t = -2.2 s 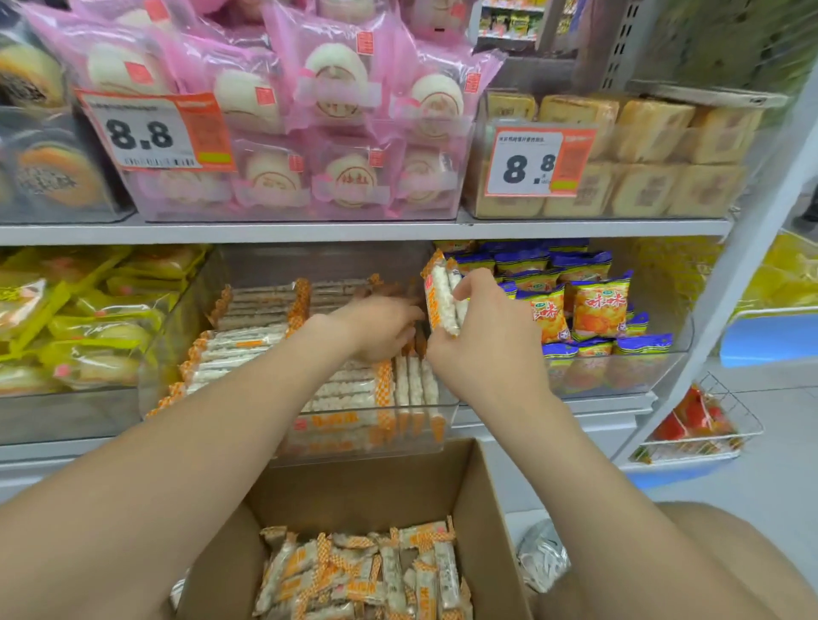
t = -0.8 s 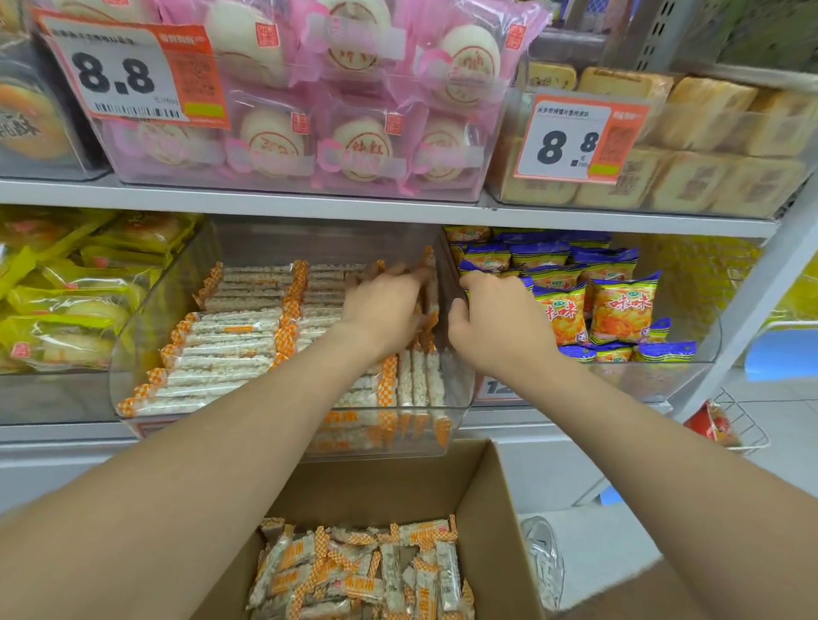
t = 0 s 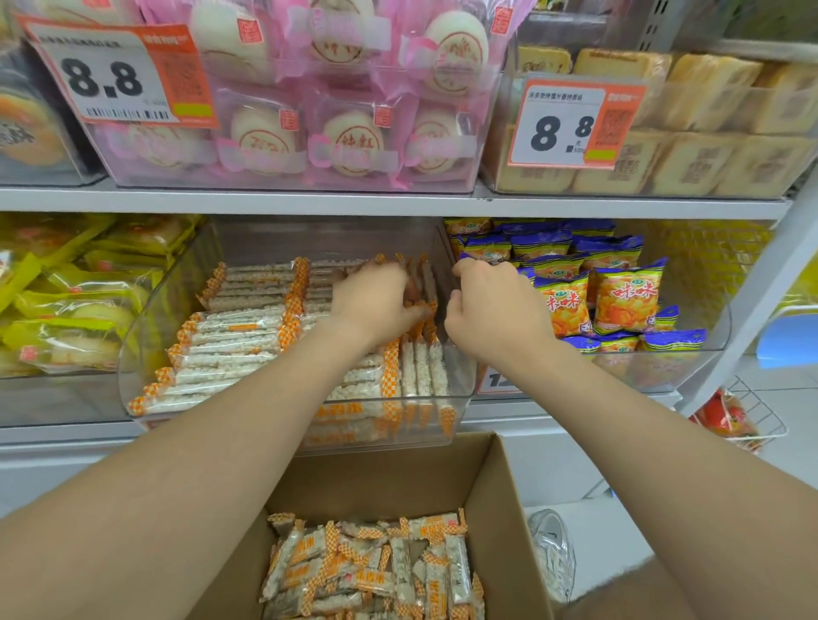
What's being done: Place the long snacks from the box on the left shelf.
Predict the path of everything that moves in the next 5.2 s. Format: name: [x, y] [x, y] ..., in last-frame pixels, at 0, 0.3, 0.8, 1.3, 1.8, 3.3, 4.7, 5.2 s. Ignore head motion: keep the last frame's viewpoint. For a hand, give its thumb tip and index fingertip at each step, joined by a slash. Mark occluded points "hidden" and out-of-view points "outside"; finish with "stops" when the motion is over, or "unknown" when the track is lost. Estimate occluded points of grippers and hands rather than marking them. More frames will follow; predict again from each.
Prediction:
bunch of orange-white snack bars: hidden hidden hidden hidden hidden [358, 599] [344, 409] [356, 403]
left hand: [431, 309]/[406, 305] [426, 307]/[403, 286] [387, 310]/[372, 282] [415, 313]/[414, 304] [350, 591]/[342, 603] [313, 598]/[325, 588] [325, 424]/[304, 389] [320, 421]/[326, 378]
right hand: [460, 289]/[461, 275] [463, 293]/[464, 285] [464, 293]/[465, 292] [456, 300]/[461, 295] [401, 560]/[407, 557] [383, 569]/[383, 561] [304, 475]/[337, 417] [377, 457]/[352, 394]

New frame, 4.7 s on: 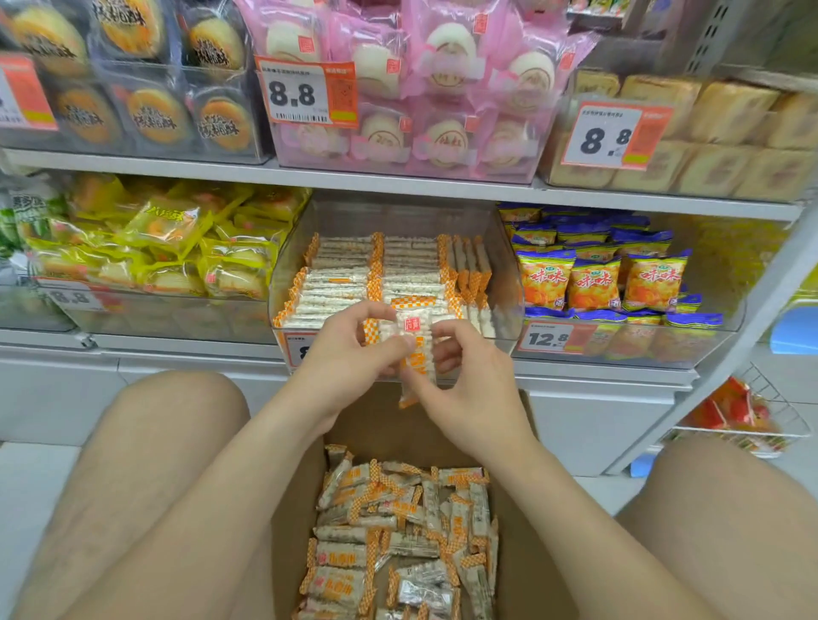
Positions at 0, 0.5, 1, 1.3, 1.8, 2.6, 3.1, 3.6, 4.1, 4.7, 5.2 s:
bunch of orange-white snack bars: [413, 348] [423, 343] [487, 292] [465, 281] [468, 294] [469, 301] stops
bunch of orange-white snack bars: hidden hidden hidden hidden hidden hidden hidden outside [424, 592] [395, 494] [444, 377]
left hand: [416, 336]/[402, 313] [417, 329]/[422, 303] [420, 307]/[423, 286] [407, 340]/[412, 305] [398, 335]/[403, 294] [389, 351]/[397, 320] [336, 542]/[350, 546] [330, 597]/[348, 580] [356, 592]/[356, 582] [383, 497]/[391, 486] [429, 345]/[431, 328]
right hand: [402, 366]/[425, 333] [451, 361]/[435, 319] [493, 316]/[500, 282] [477, 309]/[473, 285] [457, 302]/[459, 320] [445, 318]/[467, 296] [411, 524]/[408, 535] [446, 600]/[434, 610] [445, 597]/[427, 574] [412, 493]/[405, 482] [459, 396]/[462, 365]

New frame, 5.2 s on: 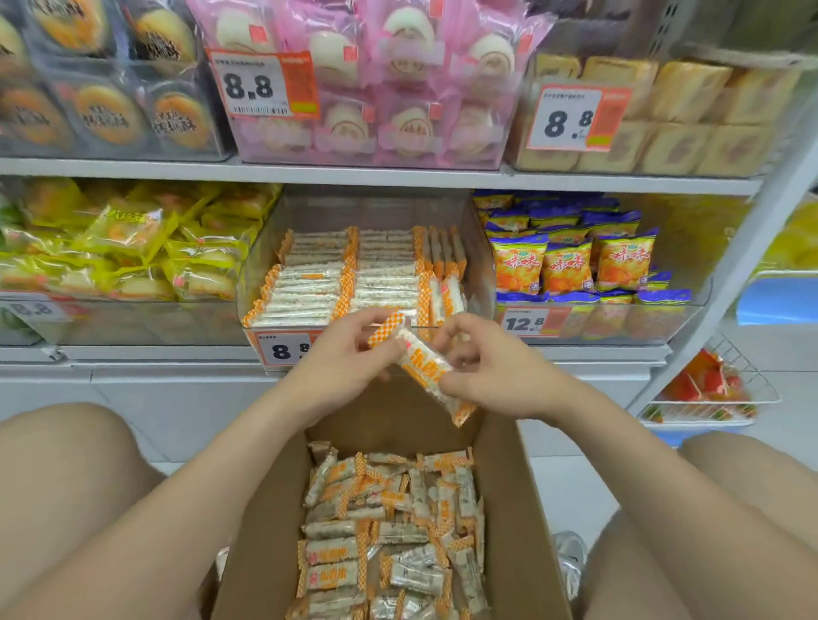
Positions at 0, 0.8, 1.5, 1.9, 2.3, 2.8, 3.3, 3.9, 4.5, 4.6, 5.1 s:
bunch of orange-white snack bars: [423, 367] [474, 268] [465, 293] [465, 289] [452, 298] [463, 284] stops
left hand: [404, 336]/[406, 319] [456, 334]/[451, 312] [457, 343]/[461, 289] [472, 350]/[473, 288] [404, 337]/[390, 286] [382, 343]/[384, 294] [354, 283]/[331, 253] [355, 270]/[344, 256] [354, 513]/[347, 518] [344, 526]/[338, 531] outside/[341, 610]
right hand: [436, 385]/[438, 354] [466, 272]/[481, 248] [490, 286]/[483, 274] [490, 289]/[488, 290] [476, 304]/[455, 278] [444, 340]/[440, 328] [367, 284]/[394, 256] [362, 283]/[397, 264] [415, 491]/[429, 484] [417, 505]/[429, 501] [431, 614]/[401, 599]

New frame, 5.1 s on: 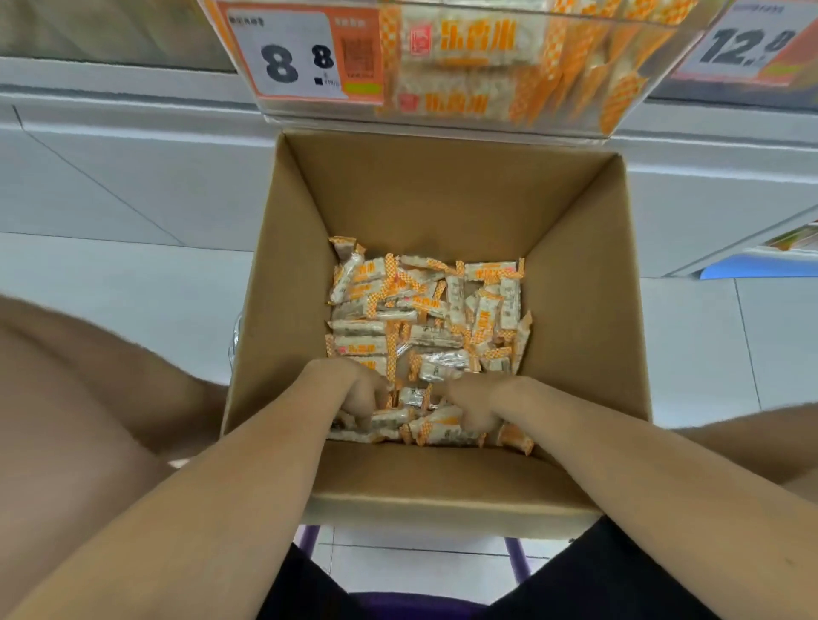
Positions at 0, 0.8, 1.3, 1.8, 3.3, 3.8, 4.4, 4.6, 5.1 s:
bunch of orange-white snack bars: [438, 422] [471, 331] [443, 237] [400, 22] outside outside outside outside outside
left hand: [367, 421]/[380, 400] [396, 322]/[397, 328] [404, 271]/[439, 172] outside outside outside outside outside outside
right hand: [472, 415]/[440, 397] [484, 339]/[460, 279] [470, 245]/[454, 228] [441, 16]/outside outside outside outside outside outside

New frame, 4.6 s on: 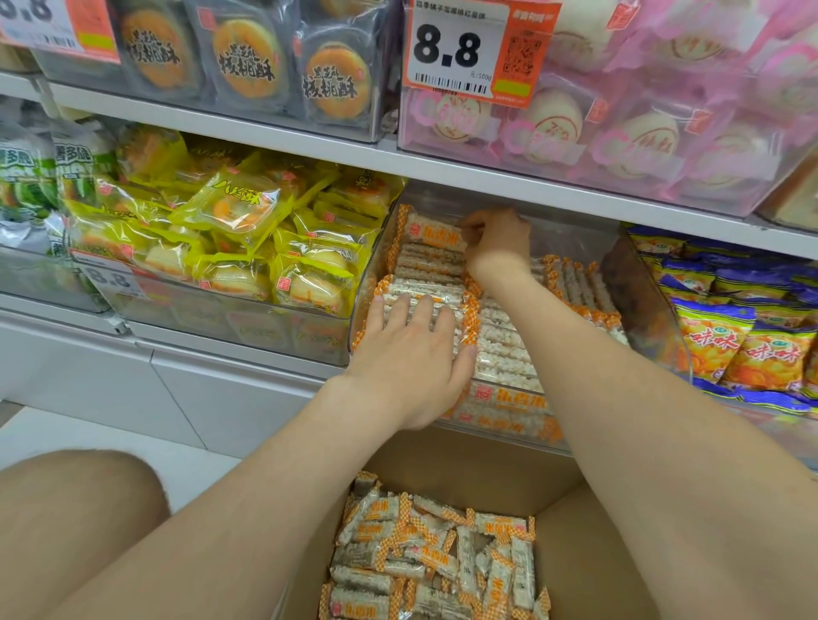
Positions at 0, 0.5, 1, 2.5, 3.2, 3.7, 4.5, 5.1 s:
bunch of orange-white snack bars: hidden hidden hidden [461, 555] [473, 482] [483, 359] [447, 249] [431, 246]
left hand: [470, 344]/[446, 303] [475, 339]/[446, 312] [433, 581]/[429, 562] [446, 593]/[435, 563] [428, 469]/[440, 491] [488, 372]/[471, 329] [466, 341]/[446, 325] [469, 339]/[451, 316]
right hand: [481, 241]/[462, 231] [483, 254]/[493, 234] [484, 552]/[470, 553] [491, 558]/[485, 555] [512, 505]/[512, 469] [499, 393]/[487, 327] [481, 273]/[483, 239] [472, 249]/[452, 228]

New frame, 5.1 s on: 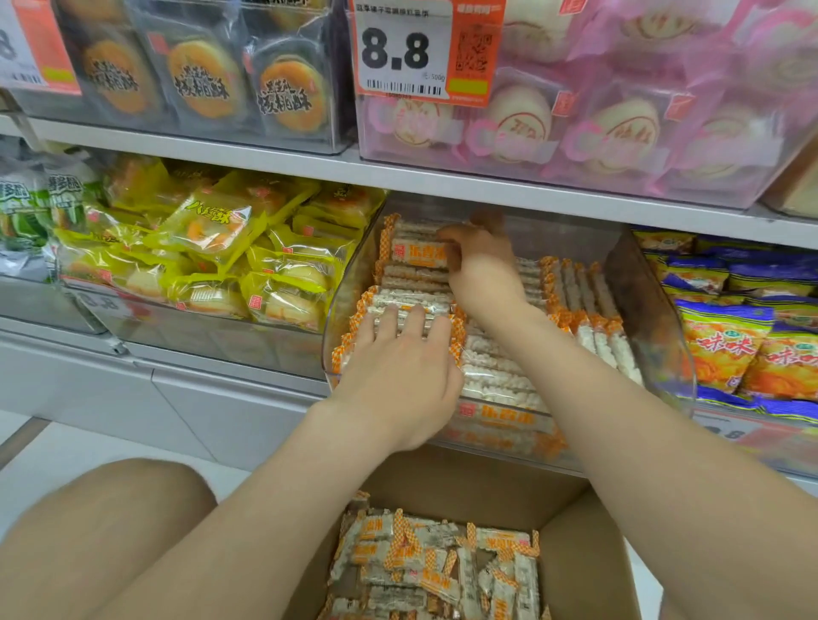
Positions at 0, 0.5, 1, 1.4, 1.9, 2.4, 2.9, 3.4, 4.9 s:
bunch of orange-white snack bars: hidden hidden hidden hidden hidden hidden hidden outside [449, 446]
left hand: [449, 352]/[435, 327] [444, 353]/[434, 330] [444, 355]/[435, 334] [444, 352]/[437, 334] [445, 347]/[439, 314] [418, 532]/[412, 540] outside/[360, 603] outside/[371, 612] [420, 427]/[432, 371]
right hand: [460, 255]/[440, 234] [452, 267]/[452, 231] [461, 251]/[468, 234] [460, 250]/[457, 239] [483, 274]/[491, 265] [482, 488]/[483, 507] [469, 604]/[465, 613] outside/[443, 595] [476, 471]/[457, 405]

